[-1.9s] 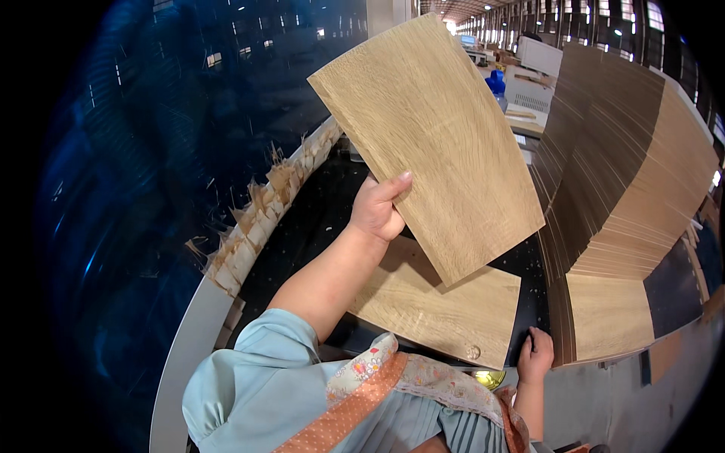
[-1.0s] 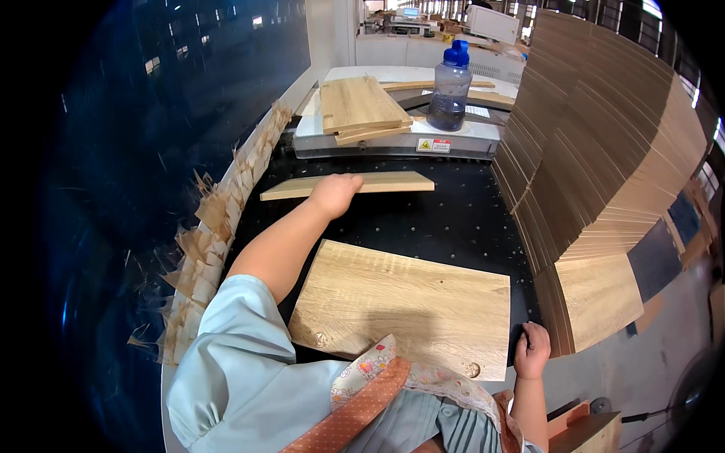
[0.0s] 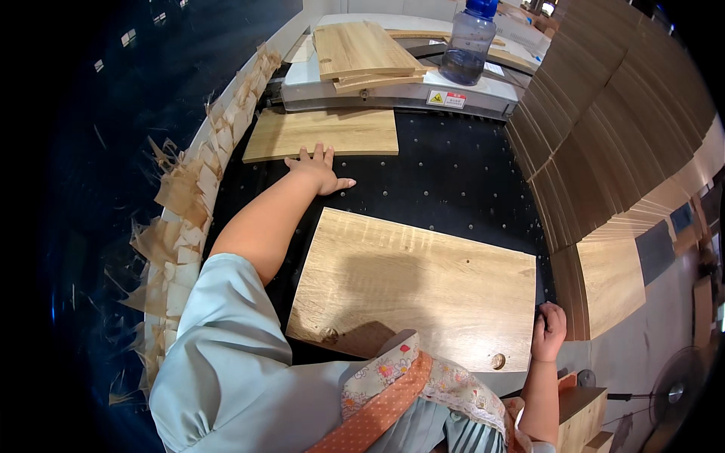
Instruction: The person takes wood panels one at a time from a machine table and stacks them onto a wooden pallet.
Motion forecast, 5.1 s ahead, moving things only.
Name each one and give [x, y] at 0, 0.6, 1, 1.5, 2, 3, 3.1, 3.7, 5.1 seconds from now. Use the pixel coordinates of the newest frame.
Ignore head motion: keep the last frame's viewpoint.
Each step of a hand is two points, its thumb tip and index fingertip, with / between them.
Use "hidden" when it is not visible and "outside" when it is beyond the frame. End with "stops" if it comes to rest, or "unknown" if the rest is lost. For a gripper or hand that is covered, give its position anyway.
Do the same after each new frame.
single wood panel: [323, 133] [326, 133] [327, 133] [341, 143] [341, 143] hidden hidden hidden hidden
small stack of wood panels with hinge holes: [413, 291] [413, 291] [413, 291] [413, 291] [421, 276] stops
right hand: [544, 318]/[543, 309] [545, 319]/[545, 311] [543, 317]/[544, 311] [536, 313]/[536, 301] [507, 349]/[519, 312] [509, 353]/[517, 334] [509, 353]/[517, 338] [504, 353]/[514, 339] [520, 325]/[510, 303]

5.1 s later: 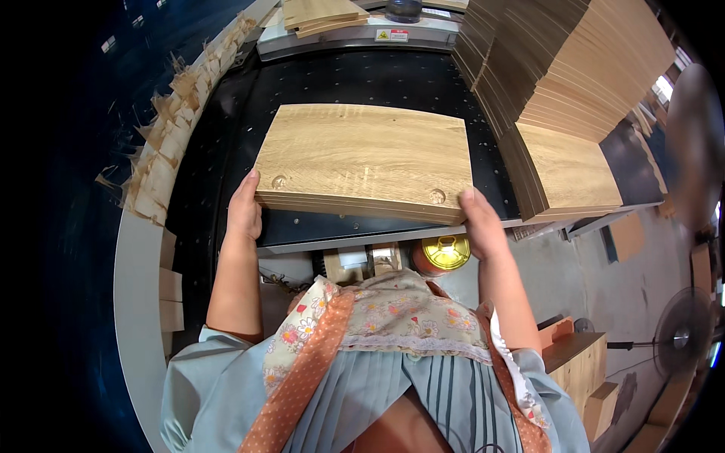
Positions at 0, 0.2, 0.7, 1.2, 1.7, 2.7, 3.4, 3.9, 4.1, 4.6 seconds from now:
small stack of wood panels with hinge holes: [366, 154] [366, 154] [373, 167] [399, 198] [382, 199] [396, 203] [509, 301] [560, 343] [566, 349] [583, 353]
left hand: [254, 169]/[265, 165] [253, 170]/[263, 166] [252, 182]/[263, 175] [269, 207]/[280, 192] [257, 172]/[276, 178] [287, 170]/[300, 173] [456, 234]/[455, 202] [586, 286]/[580, 287] [599, 305]/[592, 306] [616, 339]/[610, 339]
right hand: [463, 189]/[457, 182] [458, 191]/[451, 180] [461, 211]/[457, 197] [490, 240]/[471, 228] [464, 244]/[455, 221] [488, 214]/[467, 213] [551, 358]/[546, 330] [554, 403]/[551, 388] [553, 403]/[547, 393] [560, 380]/[552, 378]

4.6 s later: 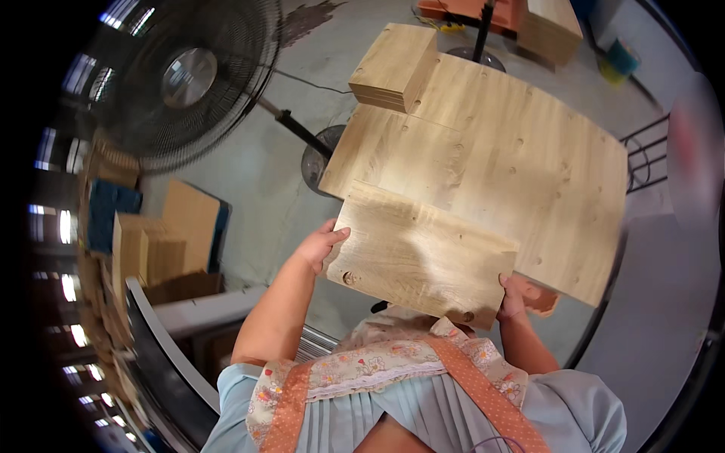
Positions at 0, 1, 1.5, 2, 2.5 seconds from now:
small stack of wood panels with hinge holes: [421, 256] [347, 169] [355, 155] stops
left hand: [349, 228]/[348, 220] [360, 127]/[372, 124] [339, 122]/[337, 105] [330, 150]/[334, 151] [331, 148]/[334, 148]
right hand: [500, 275]/[490, 265] [310, 226]/[320, 223] [325, 204]/[337, 205] [326, 203]/[336, 202] [328, 199]/[335, 199]

